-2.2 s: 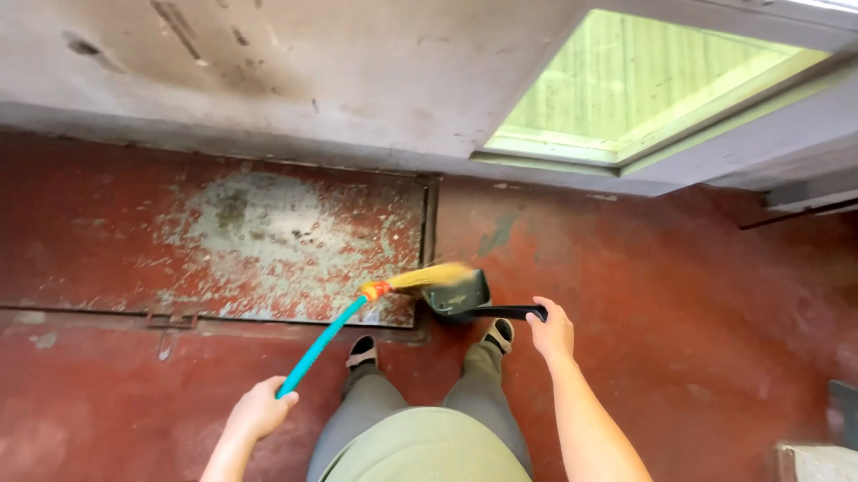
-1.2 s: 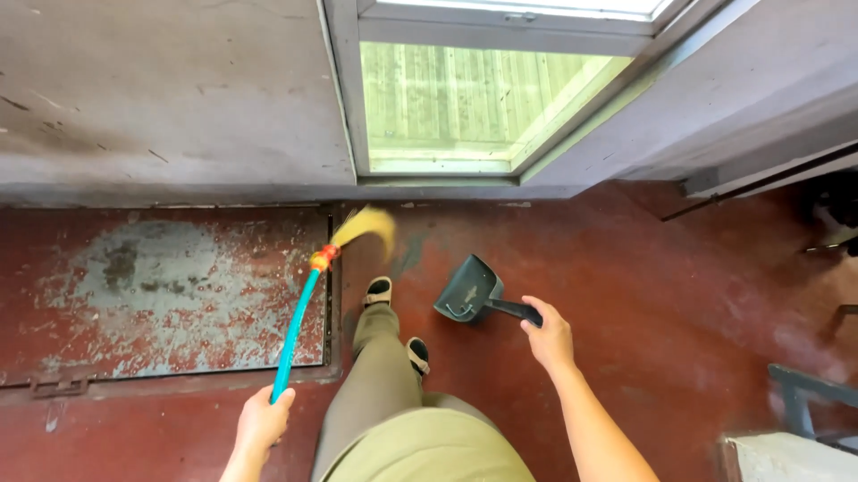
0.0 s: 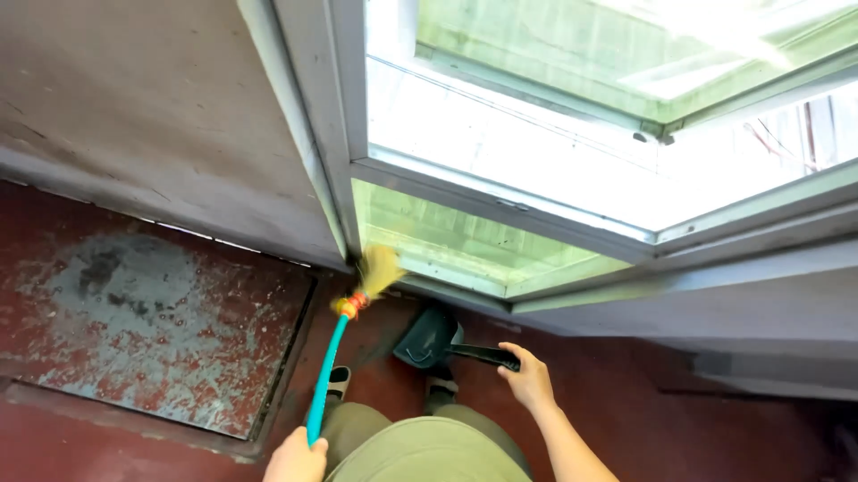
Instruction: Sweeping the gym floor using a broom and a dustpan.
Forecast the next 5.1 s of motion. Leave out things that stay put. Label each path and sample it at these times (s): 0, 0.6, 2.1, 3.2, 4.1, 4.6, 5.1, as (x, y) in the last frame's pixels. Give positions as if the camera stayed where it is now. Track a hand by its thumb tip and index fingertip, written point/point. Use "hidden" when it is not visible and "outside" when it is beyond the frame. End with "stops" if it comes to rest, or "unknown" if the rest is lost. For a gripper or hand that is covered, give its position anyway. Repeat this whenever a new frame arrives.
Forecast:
yellow broom with teal handle: (342, 325) (403, 317) (435, 307) (484, 295) (452, 300) (415, 342) (414, 375)
black long-handled dustpan: (438, 343) (462, 341) (460, 337) (465, 337) (464, 341) (460, 358) (499, 398)
left hand: (321, 445)/(309, 443) (382, 466)/(368, 450) (420, 444)/(401, 415) (466, 420)/(446, 386) (422, 421)/(414, 423) outside outside/(368, 473)
right hand: (504, 374)/(502, 345) (533, 353)/(529, 329) (542, 353)/(536, 331) (558, 377)/(550, 352) (553, 379)/(552, 347) (536, 396)/(543, 374) (558, 403)/(563, 383)

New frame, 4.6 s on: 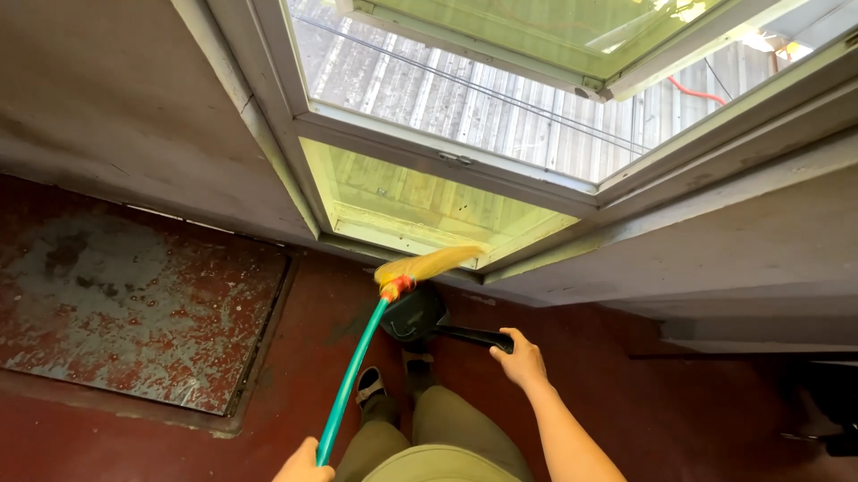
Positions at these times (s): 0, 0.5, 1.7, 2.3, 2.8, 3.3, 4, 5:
yellow broom with teal handle: (382, 308) (384, 342) (325, 344) (347, 308) (375, 337) (391, 329) (462, 328) (550, 284)
black long-handled dustpan: (424, 320) (463, 357) (500, 327) (480, 312) (489, 309) (491, 313) (522, 325) (540, 328)
left hand: (323, 470)/(320, 458) (357, 464)/(340, 437) (368, 440)/(366, 444) (387, 355)/(387, 359) (378, 427)/(375, 432) (424, 386)/(414, 389) (444, 401)/(434, 399) (487, 323)/(491, 306)
right hand: (496, 352)/(504, 332) (519, 359)/(525, 341) (569, 345)/(567, 324) (552, 349)/(556, 330) (544, 341)/(546, 322) (554, 350)/(555, 329) (575, 365)/(577, 343) (564, 389)/(580, 382)

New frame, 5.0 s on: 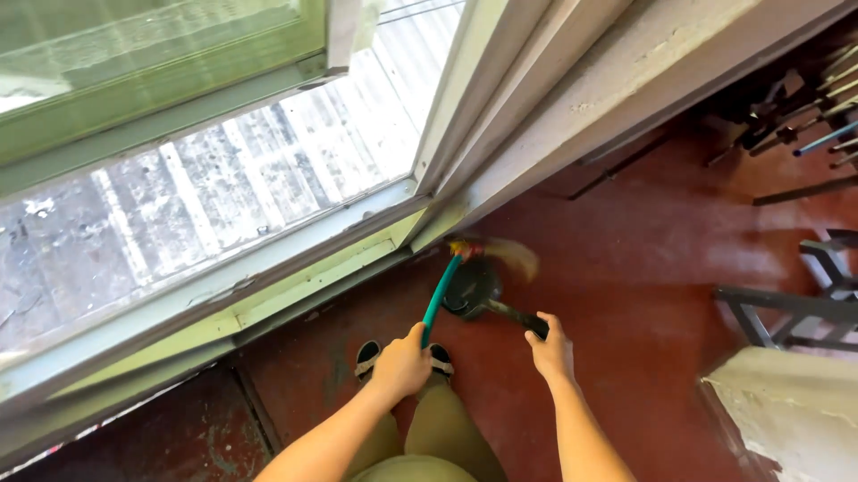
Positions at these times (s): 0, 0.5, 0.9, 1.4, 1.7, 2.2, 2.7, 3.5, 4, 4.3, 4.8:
yellow broom with teal handle: (454, 265) (437, 285) (430, 285) (446, 270) (438, 303) (432, 300) (404, 360) (185, 345) (163, 353) (234, 316) (144, 390)
black long-handled dustpan: (477, 293) (469, 307) (474, 307) (480, 305) (481, 308) (483, 310) (460, 339) (337, 329) (367, 312) (370, 314) (302, 348)
left hand: (426, 352)/(419, 327) (420, 351)/(411, 337) (435, 355)/(424, 341) (442, 348)/(430, 332) (417, 380)/(410, 365) (409, 394)/(411, 372) (391, 362)/(415, 396) (252, 384)/(225, 414) (283, 410)/(246, 439) (290, 420)/(251, 440) (179, 375)/(175, 391)
right hand: (531, 335)/(540, 314) (524, 348)/(535, 332) (534, 350)/(542, 334) (533, 351)/(539, 330) (535, 348)/(541, 329) (539, 354)/(546, 333) (508, 354)/(513, 331) (413, 354)/(426, 336) (428, 348)/(438, 331) (424, 350)/(435, 332) (350, 349)/(359, 335)

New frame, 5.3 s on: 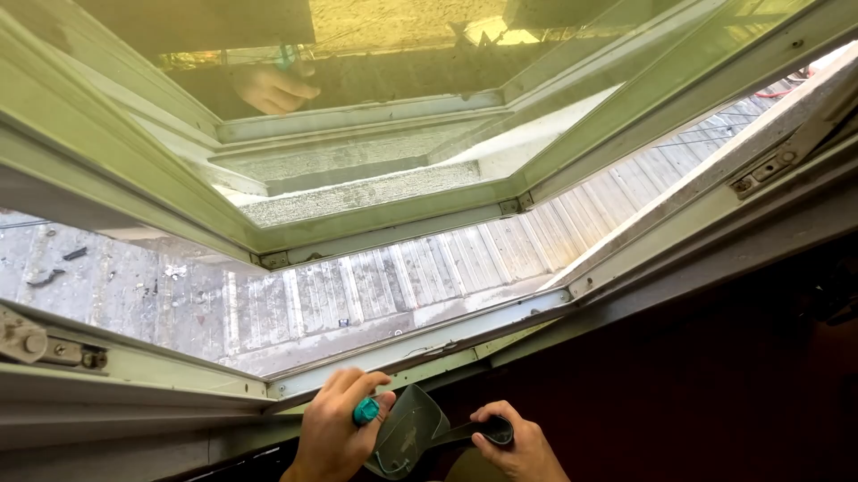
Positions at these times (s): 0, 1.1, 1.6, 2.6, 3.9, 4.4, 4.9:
yellow broom with teal handle: (366, 410) (379, 386) (381, 385) (383, 386) (381, 393) (346, 443) (377, 466)
black long-handled dustpan: (416, 432) (420, 399) (418, 406) (416, 411) (413, 425) (431, 435) (485, 439)
left hand: (392, 397)/(388, 385) (395, 367)/(384, 344) (393, 362)/(383, 342) (395, 366)/(382, 343) (393, 375)/(387, 347) (350, 429)/(339, 422) outside/(386, 472)
right hand: (474, 442)/(479, 424) (462, 378)/(473, 316) (460, 377)/(473, 313) (458, 377)/(475, 315) (459, 376)/(474, 320) (501, 414)/(518, 357) (541, 431)/(557, 411)

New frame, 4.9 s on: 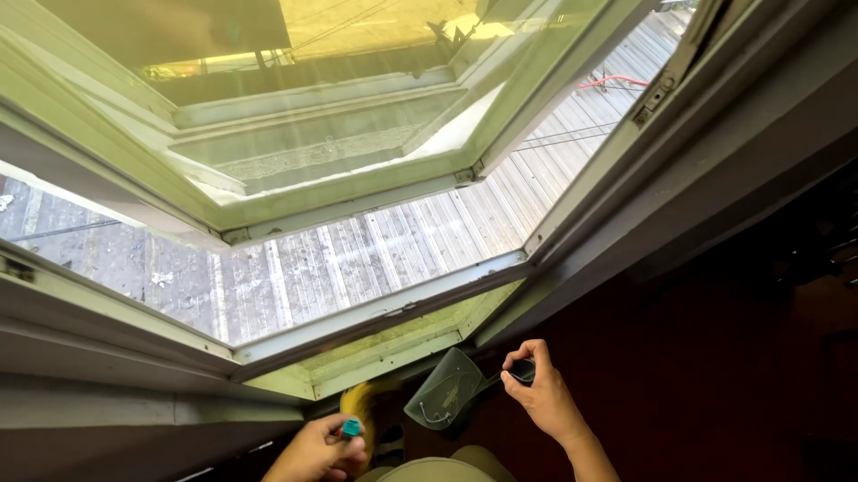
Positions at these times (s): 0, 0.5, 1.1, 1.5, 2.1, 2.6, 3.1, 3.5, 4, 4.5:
yellow broom with teal handle: (353, 423) (407, 460) outside (404, 478) (361, 478) (405, 440) outside (411, 480) (511, 416) (455, 442)
black long-handled dustpan: (453, 391) (518, 414) (522, 423) (511, 421) (500, 435) (488, 434) (532, 425) (543, 422) stops
left hand: (360, 443)/(363, 429) (424, 475)/outside outside outside outside outside outside outside outside outside
right hand: (506, 380)/(520, 359) (594, 413)/(606, 394) (583, 438)/(584, 416) (573, 449)/(579, 428) (565, 451)/(574, 434) (560, 436)/(561, 413) (591, 417)/(586, 393) (606, 426)/(598, 400) (614, 429)/(606, 403) (625, 431)/(617, 406)

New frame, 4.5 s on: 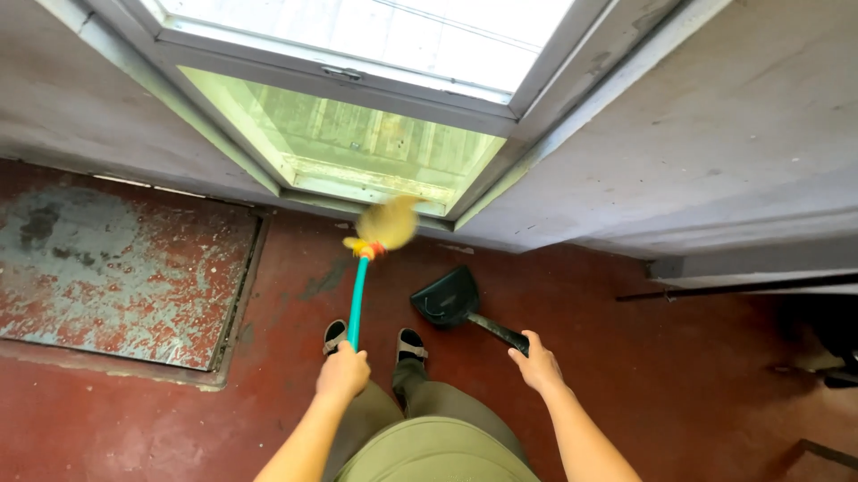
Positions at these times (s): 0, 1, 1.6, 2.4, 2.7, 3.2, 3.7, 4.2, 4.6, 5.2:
yellow broom with teal handle: (363, 266) (310, 267) (255, 317) (414, 326) (535, 353) (576, 298) (675, 279) (624, 265) (584, 286) (578, 350)
black long-handled dustpan: (453, 303) (454, 303) (491, 348) (581, 406) (616, 396) (642, 384) (651, 360) (657, 349) (657, 353) (667, 403)
left hand: (362, 355)/(347, 358) (274, 403)/(262, 394) (259, 350)/(263, 350) (420, 359)/(410, 361) (522, 410)/(511, 409) (482, 401)/(472, 383) (623, 332)/(588, 332) (574, 296)/(565, 284) (528, 330)/(517, 322) (524, 421)/(510, 409)
right hand: (515, 352)/(526, 333) (512, 354)/(525, 337) (538, 419)/(558, 410) (640, 468)/(651, 464) (651, 453)/(663, 447) (673, 452)/(685, 446) (665, 437)/(677, 437) (673, 426)/(684, 425) (673, 423)/(684, 418) (690, 450)/(702, 447)

